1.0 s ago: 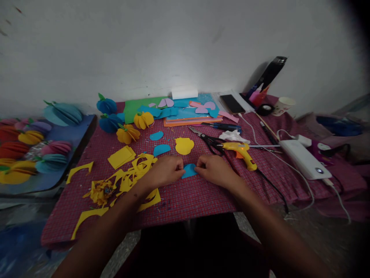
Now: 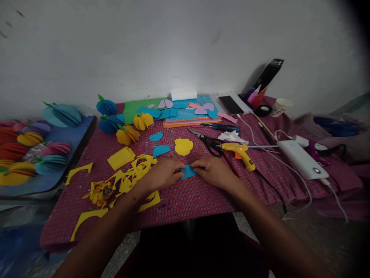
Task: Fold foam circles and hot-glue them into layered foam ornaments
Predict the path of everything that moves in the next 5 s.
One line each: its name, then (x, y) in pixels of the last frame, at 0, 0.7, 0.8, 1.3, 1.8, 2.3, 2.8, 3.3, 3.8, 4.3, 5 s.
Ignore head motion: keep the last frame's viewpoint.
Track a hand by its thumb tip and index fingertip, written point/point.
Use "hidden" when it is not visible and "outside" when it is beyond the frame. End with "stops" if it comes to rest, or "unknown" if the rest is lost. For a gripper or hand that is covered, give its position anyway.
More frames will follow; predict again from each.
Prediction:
dark red pencil: (228, 161) (228, 161) (228, 161) (228, 161) (228, 167) (227, 171) (187, 173) (198, 172) (189, 175) (193, 177) (185, 178)
left hand: (182, 173)/(185, 174) (181, 173)/(185, 173) (181, 172)/(184, 172) (182, 171)/(184, 174) (184, 172)/(183, 173) (184, 174)/(185, 173) (184, 175)/(187, 174) (185, 175)/(185, 174) (182, 172)/(187, 174) (184, 166)/(192, 171) (183, 165)/(191, 170)
right hand: (196, 169)/(189, 169) (197, 169)/(190, 168) (198, 167)/(191, 166) (196, 171)/(190, 168) (215, 166)/(211, 164) (226, 176)/(227, 178) (196, 182)/(194, 179) (206, 181)/(204, 181) (198, 182)/(195, 176) (200, 185)/(196, 175) (193, 188)/(190, 185)

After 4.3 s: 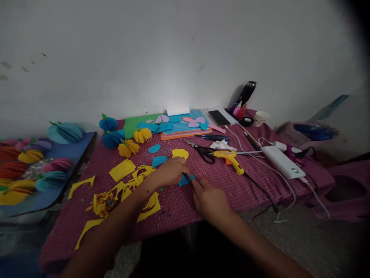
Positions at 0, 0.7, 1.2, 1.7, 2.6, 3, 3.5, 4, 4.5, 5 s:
blue foam semicircle: (159, 161) (159, 161) (159, 161) (159, 161) (159, 161) (159, 161) (159, 161) (159, 161) (162, 160) (157, 148)
dark red pencil: (189, 181) (183, 182) (189, 186) (195, 191) hidden hidden hidden hidden hidden (221, 165)
left hand: (182, 174)/(189, 178) (180, 173)/(188, 178) (180, 172)/(189, 177) (183, 172)/(191, 177) (185, 180)/(193, 175) (184, 177)/(191, 172) (158, 156)/(161, 155) (161, 165)/(158, 161) (160, 158)/(161, 159) (152, 151)/(155, 146)
right hand: (196, 190)/(193, 181) (191, 193)/(188, 192) (188, 197)/(185, 197) (208, 205)/(200, 198) (207, 175)/(203, 172) (207, 175)/(203, 174) (191, 156)/(191, 162) (189, 163)/(189, 167) (190, 161)/(188, 164) (192, 161)/(187, 157)

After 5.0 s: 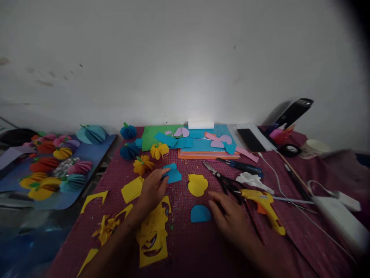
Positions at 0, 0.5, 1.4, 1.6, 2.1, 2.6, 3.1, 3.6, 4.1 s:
blue foam semicircle: (173, 175) (174, 177) (159, 165) (164, 164) (187, 185) (188, 188) (190, 189) (184, 200) (185, 195)
left hand: (167, 178)/(171, 171) (169, 179)/(171, 171) (157, 169)/(156, 158) (162, 169)/(160, 156) (184, 188)/(185, 180) (186, 192)/(189, 185) (181, 191)/(185, 185) (169, 177)/(172, 167) (166, 171)/(169, 169)
right hand: (213, 203)/(207, 195) (214, 206)/(209, 203) (218, 200)/(212, 197) (210, 192)/(205, 186) (197, 187)/(194, 177) (194, 192)/(191, 181) (197, 189)/(199, 194) (191, 201)/(187, 199) (194, 195)/(190, 195)

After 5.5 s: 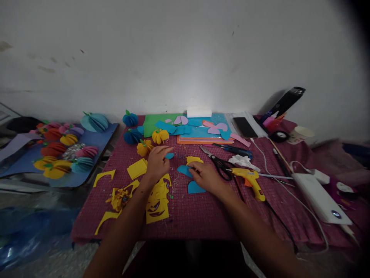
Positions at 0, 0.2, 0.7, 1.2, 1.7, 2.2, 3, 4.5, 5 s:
layered blue foam ornament: (196, 188) (196, 188) (196, 187) (196, 191) (196, 191) (195, 194) (196, 161) (188, 163) (190, 166)
left hand: (166, 158)/(173, 150) (181, 169)/(186, 161) (175, 168)/(181, 161) (175, 167)/(179, 160) (177, 164)/(179, 159) (178, 165)/(180, 160) (185, 166)/(183, 161) (192, 172)/(193, 163) (193, 175)/(194, 164)
right hand: (191, 170)/(187, 170) (189, 171)/(185, 171) (203, 185)/(202, 183) (202, 189)/(202, 187) (202, 189)/(198, 184) (202, 194)/(199, 189) (202, 162)/(203, 165) (195, 173)/(197, 170) (195, 172)/(198, 172)

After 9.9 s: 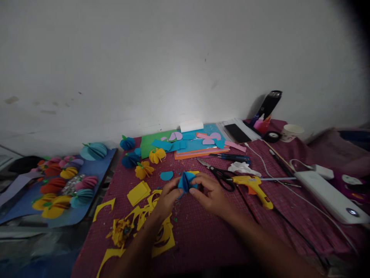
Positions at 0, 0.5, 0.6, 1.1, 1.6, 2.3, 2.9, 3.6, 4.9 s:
right hand: (192, 190)/(191, 189) (193, 188)/(191, 189) (194, 188)/(192, 189) (195, 187)/(195, 191) (195, 186)/(195, 188) (197, 184)/(190, 186) (190, 194)/(189, 184) (191, 191)/(189, 185) (194, 188)/(193, 190)

